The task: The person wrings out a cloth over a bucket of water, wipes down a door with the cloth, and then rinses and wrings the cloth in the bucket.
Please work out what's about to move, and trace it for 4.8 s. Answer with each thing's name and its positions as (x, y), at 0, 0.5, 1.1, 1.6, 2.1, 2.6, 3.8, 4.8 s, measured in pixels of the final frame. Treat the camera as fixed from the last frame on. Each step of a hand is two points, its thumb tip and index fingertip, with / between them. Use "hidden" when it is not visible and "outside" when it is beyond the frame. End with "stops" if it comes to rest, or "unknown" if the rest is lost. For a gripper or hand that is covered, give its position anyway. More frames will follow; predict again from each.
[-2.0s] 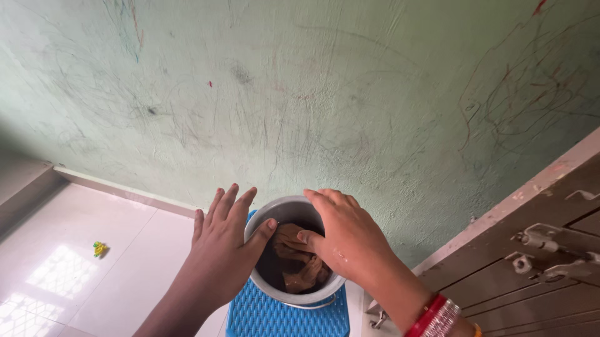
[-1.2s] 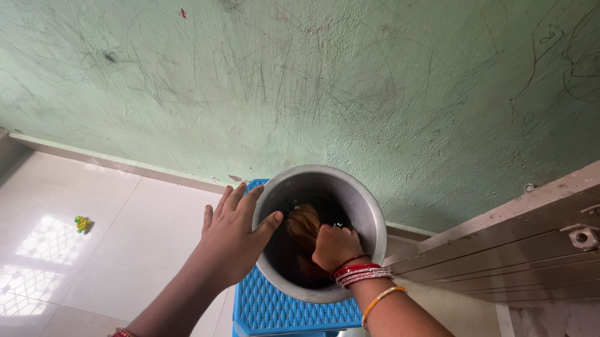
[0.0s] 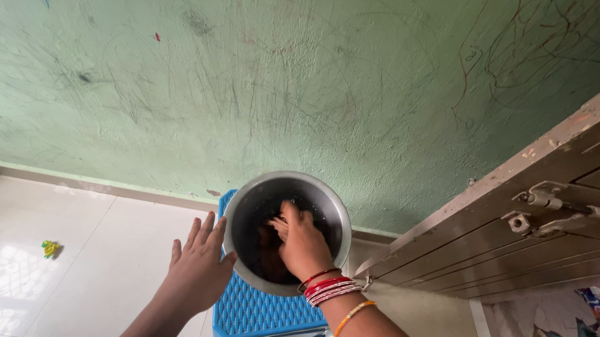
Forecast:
brown cleaning cloth: (275, 240) (274, 252) (270, 245) (270, 228) (272, 224) (287, 202) (268, 180) (300, 190)
left hand: (232, 253)/(219, 218) (246, 270)/(219, 225) (248, 277)/(221, 224) (277, 271)/(240, 203) (260, 228)/(250, 204) (277, 184)/(268, 169) (292, 172)/(276, 170) (310, 149)/(310, 164)
right hand: (289, 243)/(287, 215) (281, 217)/(279, 207) (286, 261)/(285, 258) (290, 194)/(271, 196) (298, 196)/(301, 184) (260, 232)/(278, 161) (263, 209)/(284, 197) (261, 202)/(275, 208)

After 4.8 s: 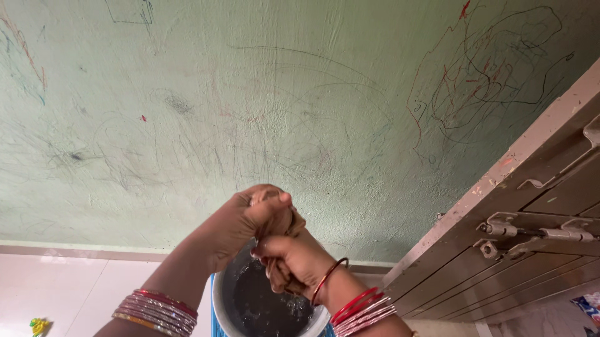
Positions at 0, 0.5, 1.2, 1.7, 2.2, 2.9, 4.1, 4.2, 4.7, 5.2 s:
brown cleaning cloth: (283, 229) (281, 233) (389, 194) hidden hidden hidden hidden hidden hidden hidden
left hand: (288, 194)/(290, 208) (275, 185)/(275, 212) (376, 136)/(347, 151) unknown
right hand: (251, 247)/(264, 252) (251, 235)/(263, 236) (376, 222)/(366, 180) unknown

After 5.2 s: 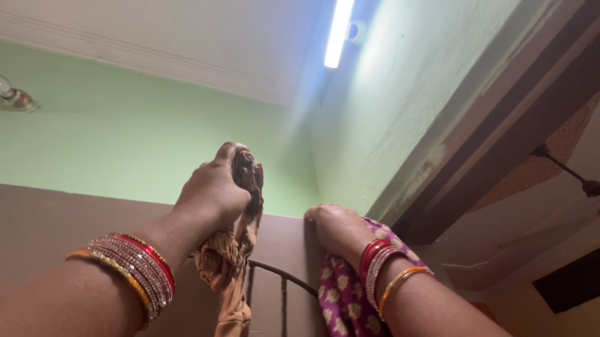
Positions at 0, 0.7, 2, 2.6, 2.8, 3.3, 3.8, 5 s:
brown cleaning cloth: (236, 239) (305, 236) (316, 241) (323, 229) (332, 214) (298, 274) (281, 236) (285, 255)
purple floral cloth: (349, 286) (418, 297) (438, 329) (430, 285) stops
left hand: (232, 203)/(235, 151) (307, 211)/(296, 168) (318, 212)/(301, 177) (328, 198)/(304, 167) (340, 199)/(319, 192) (300, 222)/(285, 214) (253, 218)/(249, 215) (245, 227)/(232, 204)
right hand: (323, 218)/(308, 220) (370, 218)/(354, 215) (395, 245)/(379, 227) (334, 239)/(333, 244) (369, 204)/(354, 221) (314, 235)/(335, 214) (321, 233)/(313, 244) (271, 256)/(274, 214)

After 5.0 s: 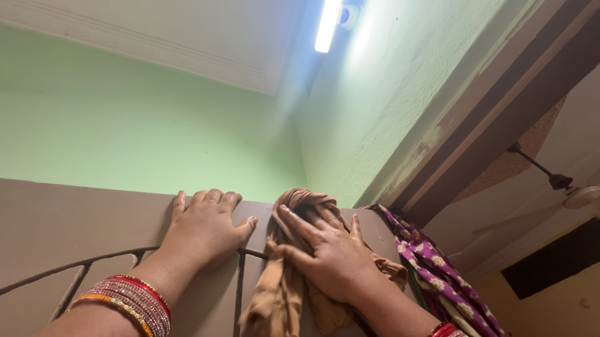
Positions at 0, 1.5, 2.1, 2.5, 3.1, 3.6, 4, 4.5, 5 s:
brown cleaning cloth: (295, 248) (298, 228) (334, 230) (268, 234) (333, 232) (295, 234) (317, 234) (360, 234) (330, 241)
left hand: (251, 221)/(234, 197) (274, 223)/(243, 197) (270, 235)/(241, 204) (260, 238)/(232, 201) (262, 232)/(236, 204) (245, 206)/(227, 203) (285, 224)/(249, 199) (292, 236)/(261, 205) (288, 235)/(269, 203)
right hand: (281, 250)/(281, 206) (300, 224)/(286, 191) (344, 210)/(340, 193) (264, 198)/(256, 198) (337, 199)/(329, 209) (276, 224)/(269, 200) (313, 223)/(304, 195) (359, 224)/(356, 210) (322, 255)/(316, 219)

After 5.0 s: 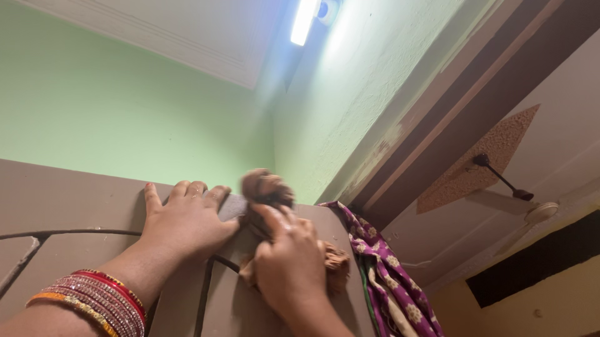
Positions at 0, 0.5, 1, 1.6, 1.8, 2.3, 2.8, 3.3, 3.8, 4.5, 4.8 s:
brown cleaning cloth: (278, 229) (322, 212) (336, 232) (334, 220) (322, 218) (248, 215) (251, 206) (204, 194) (243, 188) (163, 183) (237, 202)
left hand: (235, 220)/(221, 187) (241, 222)/(228, 190) (241, 223)/(237, 190) (247, 227)/(240, 189) (246, 228)/(236, 191) (223, 220)/(233, 179) (211, 222)/(236, 190) (156, 201)/(146, 167) (123, 198)/(105, 176) (115, 189)/(109, 176) (118, 205)/(108, 175)
right hand: (265, 244)/(267, 206) (316, 214)/(310, 191) (333, 248)/(334, 225) (323, 224)/(326, 201) (304, 227)/(311, 202) (240, 243)/(249, 205) (270, 231)/(269, 206) (190, 216)/(223, 195) (231, 206)/(251, 178) (145, 201)/(172, 182) (223, 221)/(251, 205)

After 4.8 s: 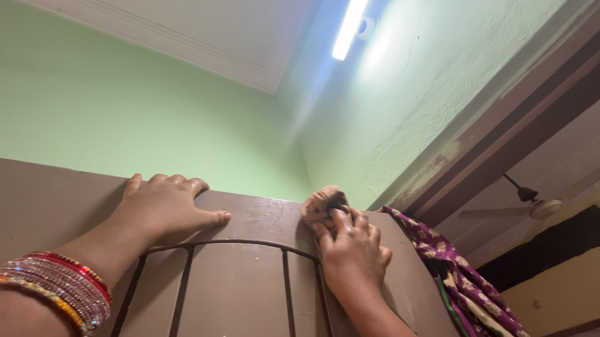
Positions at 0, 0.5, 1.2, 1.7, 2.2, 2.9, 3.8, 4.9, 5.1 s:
brown cleaning cloth: (326, 211) (244, 187) (337, 197) (256, 190) (287, 201) (356, 206) (336, 209) (396, 222) (422, 242)
left hand: (228, 215)/(204, 186) (230, 180)/(201, 176) (231, 218)/(203, 185) (225, 211)/(198, 174) (230, 216)/(193, 187) (308, 221)/(277, 194) (311, 206)/(279, 191) (343, 245)/(324, 201) (351, 243)/(332, 202)
right hand: (318, 229)/(336, 213) (220, 216)/(236, 184) (327, 207)/(339, 199) (213, 176)/(235, 186) (257, 179)/(271, 199) (349, 198)/(358, 204) (326, 222)/(317, 184) (398, 244)/(398, 213) (420, 261)/(428, 233)

